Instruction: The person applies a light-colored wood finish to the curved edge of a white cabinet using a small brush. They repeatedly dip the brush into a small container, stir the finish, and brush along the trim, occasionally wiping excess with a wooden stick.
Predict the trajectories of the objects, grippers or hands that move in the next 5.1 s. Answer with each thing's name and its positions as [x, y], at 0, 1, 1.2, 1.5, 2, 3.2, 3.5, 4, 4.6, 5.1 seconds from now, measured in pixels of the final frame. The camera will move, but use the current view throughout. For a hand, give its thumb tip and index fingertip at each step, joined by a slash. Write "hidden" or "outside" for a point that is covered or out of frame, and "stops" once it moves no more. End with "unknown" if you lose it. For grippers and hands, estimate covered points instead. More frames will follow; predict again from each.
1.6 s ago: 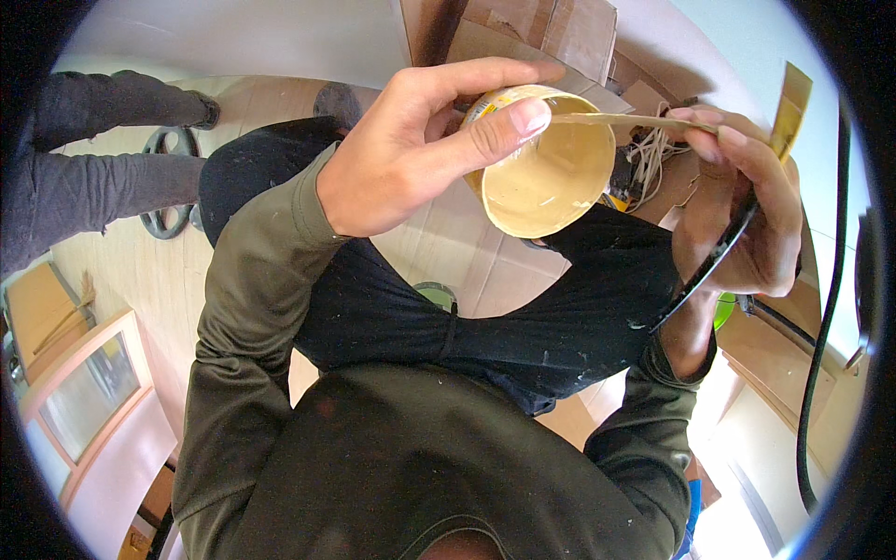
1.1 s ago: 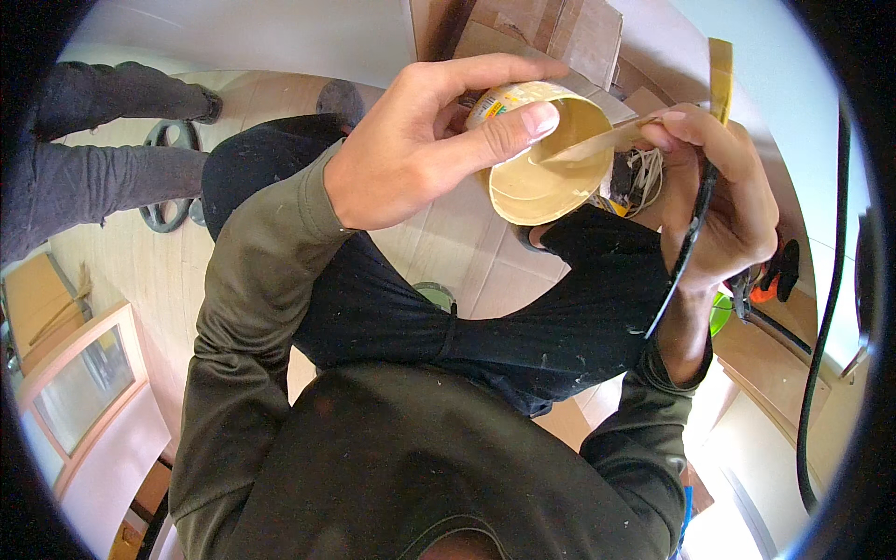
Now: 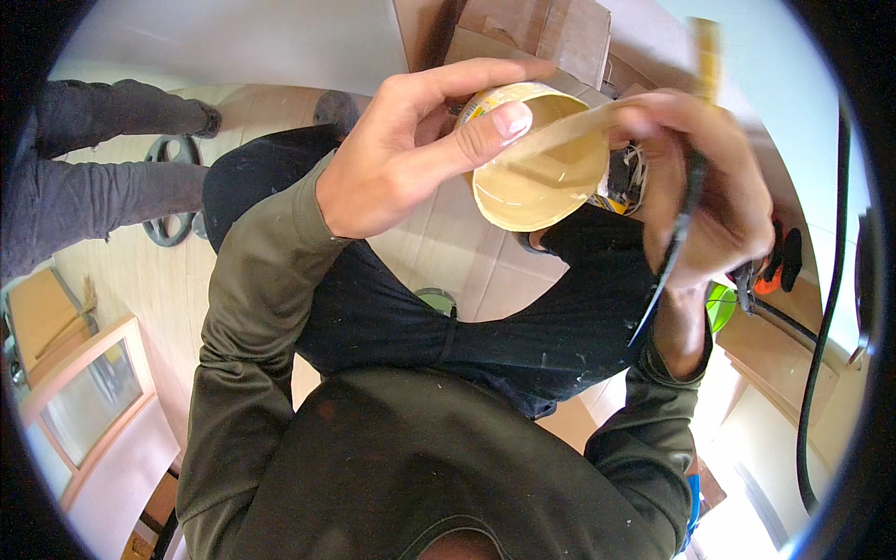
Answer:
small paper cup of beige finish: [535, 154] [537, 145] [532, 147] [532, 178] [509, 131] [505, 125] [506, 124] [501, 121] stops
flat wooden stirring stick: [563, 133] [573, 146] [571, 134] [534, 140] [491, 90] [503, 93] stops
paintbrush with black handle and gold ferrule: [692, 189] [689, 190] [692, 183] [636, 167] [650, 238] [628, 216] [633, 210] [629, 205] [624, 203] [621, 200]
left hand: [517, 111]/[543, 76] [527, 107]/[544, 65] [515, 111]/[537, 68] [538, 153]/[552, 107] [493, 90]/[508, 57] [509, 112]/[510, 55] [509, 109]/[511, 53] [512, 101]/[505, 57] [507, 99]/[500, 53] [504, 98]/[497, 53]
right hand: [637, 116]/[648, 90] [635, 126]/[644, 94] [637, 112]/[648, 83] [572, 108]/[573, 75] [616, 210]/[641, 178] [551, 174]/[562, 166] [554, 168]/[565, 160] [548, 165]/[558, 153] unknown

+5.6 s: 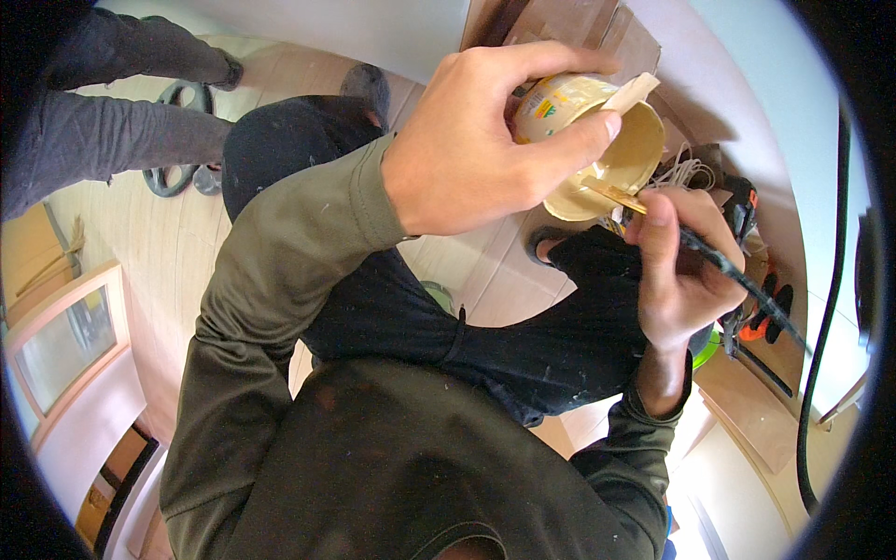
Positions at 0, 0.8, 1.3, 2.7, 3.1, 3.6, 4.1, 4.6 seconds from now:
small paper cup of beige finish: [589, 144] [597, 165] [527, 128] [508, 129] [511, 128] [518, 130] stops
flat wooden stirring stick: [606, 118] [586, 127] [504, 87] [475, 86] [478, 85] [488, 87] stops
paintbrush with black handle and gold ferrule: [707, 252] [792, 234] hidden hidden hidden hidden hidden hidden
left hand: [606, 129]/[600, 80] [594, 128]/[601, 90] [515, 82]/[529, 50] [487, 80]/[500, 59] [492, 80]/[505, 58] [504, 80]/[513, 55] stops
right hand: [645, 198]/[648, 195] [793, 209]/[766, 181] unknown

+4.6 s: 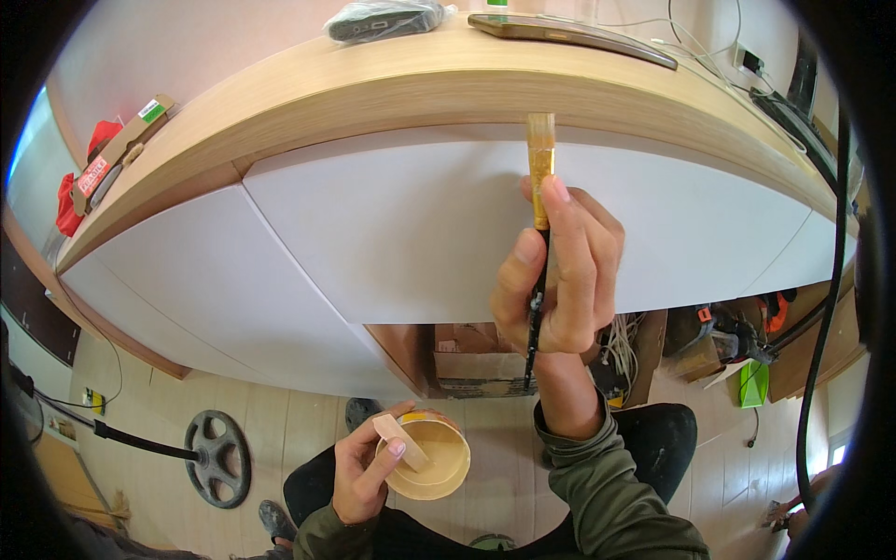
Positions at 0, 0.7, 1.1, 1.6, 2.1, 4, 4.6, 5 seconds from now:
small paper cup of beige finish: [426, 455] [425, 456] [416, 451] [379, 466] [379, 467] [386, 469] [388, 465] hidden
flat wooden stirring stick: [400, 442] [401, 441] [392, 438] [356, 456] [355, 461] [363, 461] [365, 458] hidden
paintbrush with black handle and gold ferrule: [542, 249] [534, 254] [425, 305] [363, 278] [382, 258] [395, 259] [397, 258] [403, 260]
left hand: [402, 443]/[411, 412] [403, 443]/[408, 408] [391, 437]/[399, 403] [355, 461]/[357, 415] [353, 464]/[356, 418] [359, 464]/[366, 420] [364, 460]/[367, 417] unknown
right hand: [536, 228]/[555, 178] [526, 235]/[544, 187] [413, 278]/[405, 246] [353, 250]/[337, 213] [366, 229]/[363, 186] [379, 225]/[384, 182] [390, 225]/[404, 171] [396, 228]/[412, 171]

